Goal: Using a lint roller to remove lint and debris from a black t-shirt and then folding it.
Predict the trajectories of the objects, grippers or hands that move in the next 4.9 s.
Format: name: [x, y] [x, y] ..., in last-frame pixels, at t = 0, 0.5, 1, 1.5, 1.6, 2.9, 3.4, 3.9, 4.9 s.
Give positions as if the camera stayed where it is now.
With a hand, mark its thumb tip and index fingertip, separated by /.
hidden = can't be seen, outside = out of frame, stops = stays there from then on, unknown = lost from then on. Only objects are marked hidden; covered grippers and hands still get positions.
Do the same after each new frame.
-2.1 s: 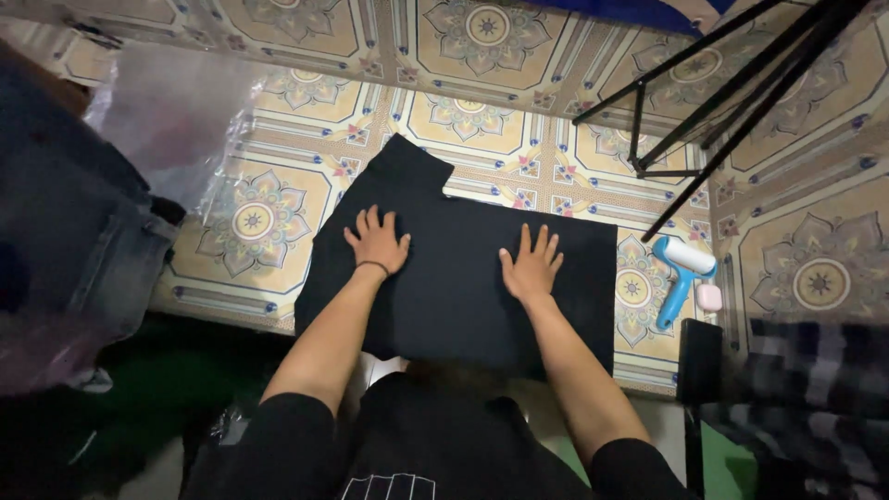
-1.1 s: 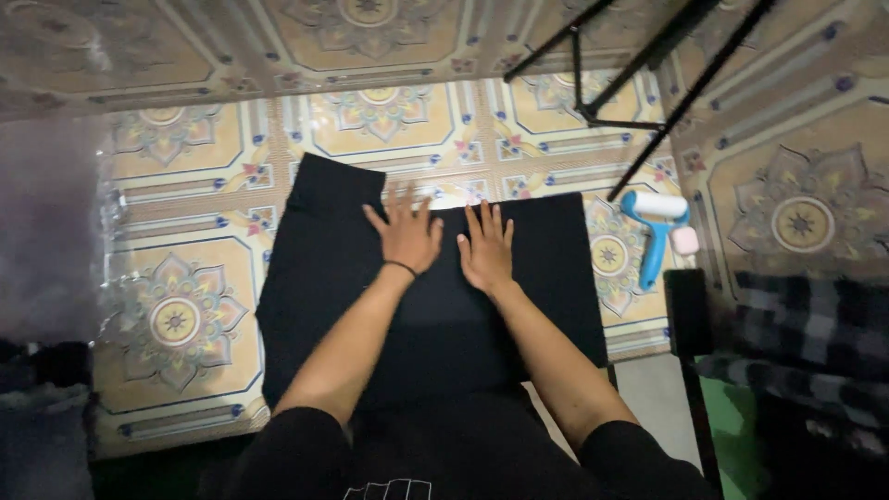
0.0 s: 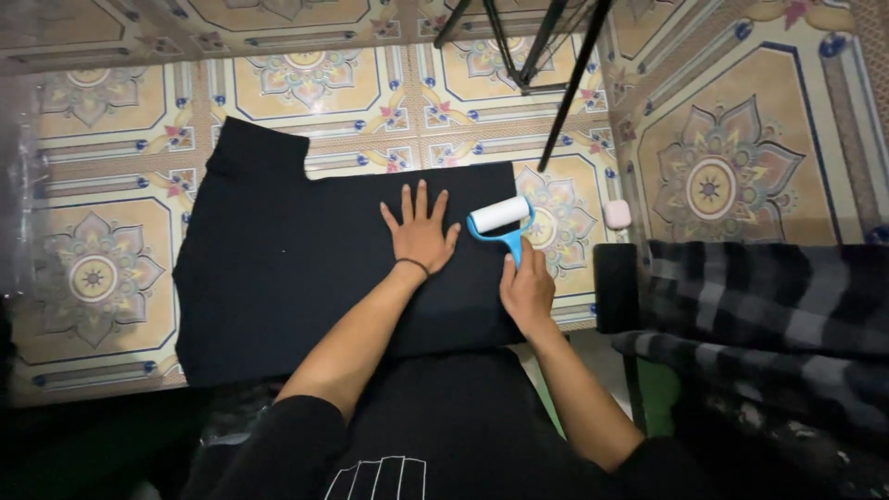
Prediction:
blue and white lint roller: [506, 231] [487, 177] [480, 202] [411, 198] [402, 199] [288, 160] [230, 135] [267, 204] [273, 239]
left hand: [457, 226]/[445, 196] [454, 230]/[440, 199] [403, 222]/[396, 207] [284, 239]/[265, 228] [272, 242]/[253, 231] [237, 245]/[212, 237] [238, 248]/[212, 239] [229, 249]/[198, 240] [162, 287]/[164, 275]
right hand: [510, 256]/[523, 236] [494, 206]/[505, 188] [504, 216]/[498, 196] [438, 201]/[428, 185] [428, 201]/[419, 186] [312, 166]/[305, 147] [256, 149]/[253, 128] [295, 210]/[286, 192] [301, 244]/[293, 227]

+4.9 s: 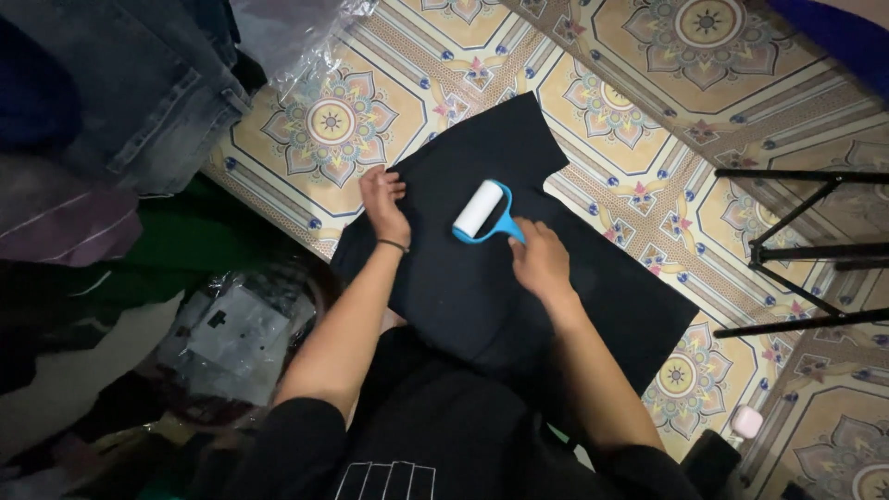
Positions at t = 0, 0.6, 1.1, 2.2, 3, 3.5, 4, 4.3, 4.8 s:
black t-shirt: [503, 289] [503, 289] [503, 289] [543, 205] [542, 215] stops
blue and white lint roller: [492, 217] [422, 171] [546, 252] [657, 202] [615, 287] [662, 328] [698, 250] [681, 294] [657, 327]
left hand: [377, 177]/[381, 168] [360, 183]/[369, 179] [472, 225]/[467, 195] [547, 120]/[539, 89] [539, 264]/[536, 226] [602, 380]/[621, 350] [600, 380]/[619, 351] [600, 380]/[618, 349] [586, 346]/[591, 331]
right hand: [513, 241]/[515, 222] [443, 200]/[446, 179] [562, 276]/[574, 266] [663, 226]/[687, 208] [617, 312]/[635, 314] [643, 355]/[668, 343] [670, 275]/[705, 264] [654, 322]/[688, 311] [667, 366]/[674, 342]

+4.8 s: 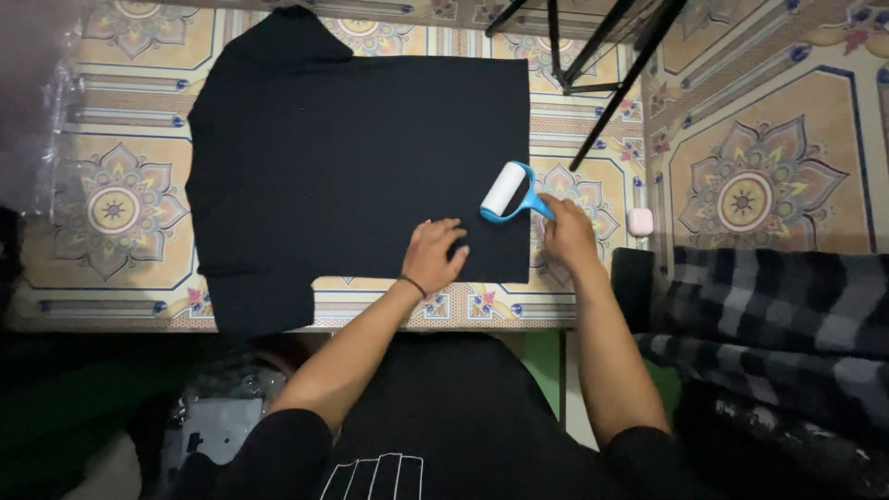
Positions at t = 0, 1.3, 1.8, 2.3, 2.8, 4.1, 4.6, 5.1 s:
blue and white lint roller: [517, 196] [289, 148] [201, 139] [257, 201] [228, 229] [337, 241] stops
left hand: [466, 250]/[464, 235] [245, 216]/[216, 203] [238, 218]/[215, 207] [206, 237]/[194, 227] [211, 275]/[201, 269] [295, 300]/[266, 273] stops
right hand: [544, 222]/[538, 198] [329, 158]/[307, 135] [245, 157]/[228, 136] [296, 205]/[274, 189] [269, 244]/[255, 221] [394, 262]/[399, 237] [390, 263]/[392, 232] [357, 249]/[342, 226]

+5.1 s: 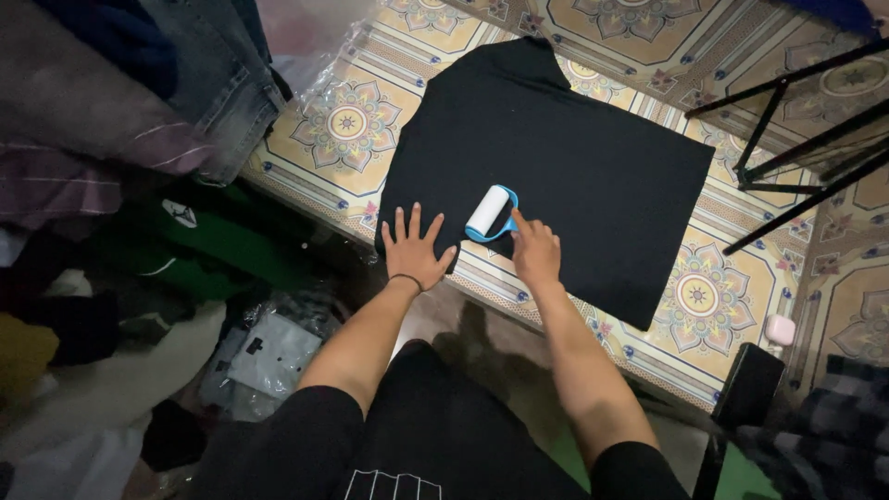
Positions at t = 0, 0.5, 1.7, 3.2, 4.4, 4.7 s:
blue and white lint roller: [500, 218] [544, 240] [638, 305] [645, 320] [527, 222] [526, 222]
left hand: [454, 247]/[440, 217] [456, 251]/[441, 218] [574, 328]/[580, 303] [549, 340]/[559, 319] [493, 279]/[480, 253] [491, 278]/[478, 252]
right hand: [515, 235]/[513, 210] [561, 257]/[559, 233] [618, 325]/[644, 312] [641, 361]/[657, 332] [537, 246]/[552, 224] [542, 246]/[555, 234]

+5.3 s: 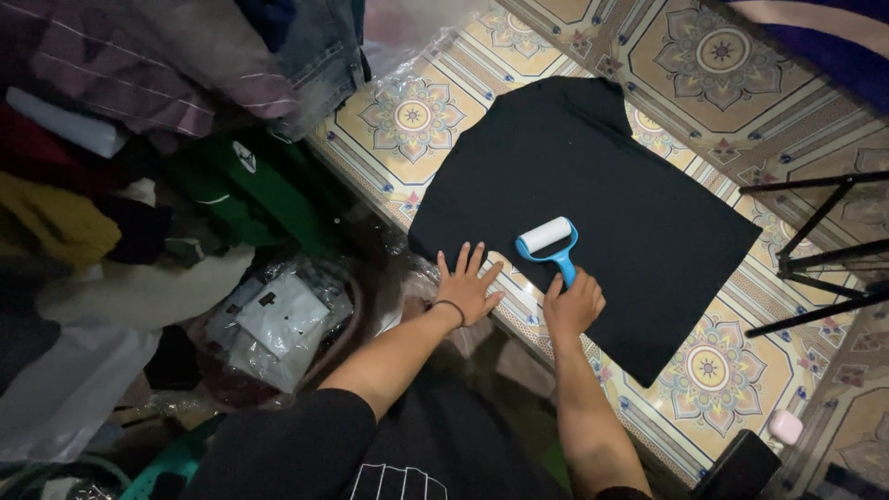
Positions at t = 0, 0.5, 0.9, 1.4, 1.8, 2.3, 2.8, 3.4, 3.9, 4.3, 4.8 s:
black t-shirt: [576, 212] [576, 212] [576, 212] [576, 212] [576, 212] [578, 209] [588, 200] stops
blue and white lint roller: [553, 247] [553, 248] [552, 246] [552, 247] [560, 234] [523, 181] [535, 157] [516, 215] [470, 175] [472, 182] [574, 224]
left hand: [504, 292]/[499, 265] [504, 291]/[499, 264] [504, 290]/[498, 264] [503, 290]/[498, 264] [475, 240]/[470, 225] [451, 185]/[457, 169] [466, 157]/[468, 135] [442, 198]/[423, 167] [435, 212]/[426, 175] [431, 210]/[424, 171] [509, 244]/[514, 227]
right hand: [561, 276]/[576, 269] [561, 276]/[576, 269] [560, 275]/[575, 269] [560, 274]/[575, 269] [558, 262]/[574, 263] [529, 210]/[555, 203] [540, 186]/[556, 183] [539, 245]/[541, 227] [493, 200]/[498, 187] [489, 213]/[498, 203] [573, 260]/[588, 251]

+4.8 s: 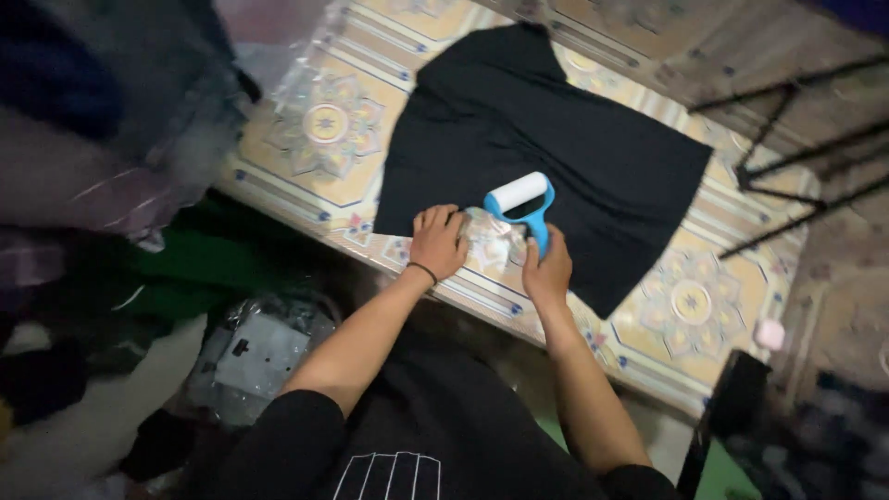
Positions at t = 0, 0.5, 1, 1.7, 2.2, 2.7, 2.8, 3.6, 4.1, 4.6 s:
black t-shirt: [535, 160] [535, 160] [535, 160] [535, 169] [527, 176] [519, 203] [515, 208] [544, 189] [535, 181] [526, 191]
blue and white lint roller: [525, 206] [682, 302] [749, 306] [764, 306] stops
left hand: [464, 238]/[464, 218] [597, 327]/[606, 312] [611, 347]/[626, 324] [518, 234]/[517, 217] [434, 233]/[416, 214] [375, 243]/[343, 248] [369, 247]/[351, 252] [422, 108]/[427, 104] [402, 162]/[384, 152] [379, 171]/[373, 173]
right hand: [534, 241]/[546, 225] [656, 333]/[688, 324] [717, 336]/[753, 327] [582, 269]/[599, 252] [539, 304]/[559, 273] [541, 346]/[554, 325] [549, 349]/[553, 334] [656, 260]/[665, 260] [637, 289]/[659, 292] [642, 308]/[657, 310]

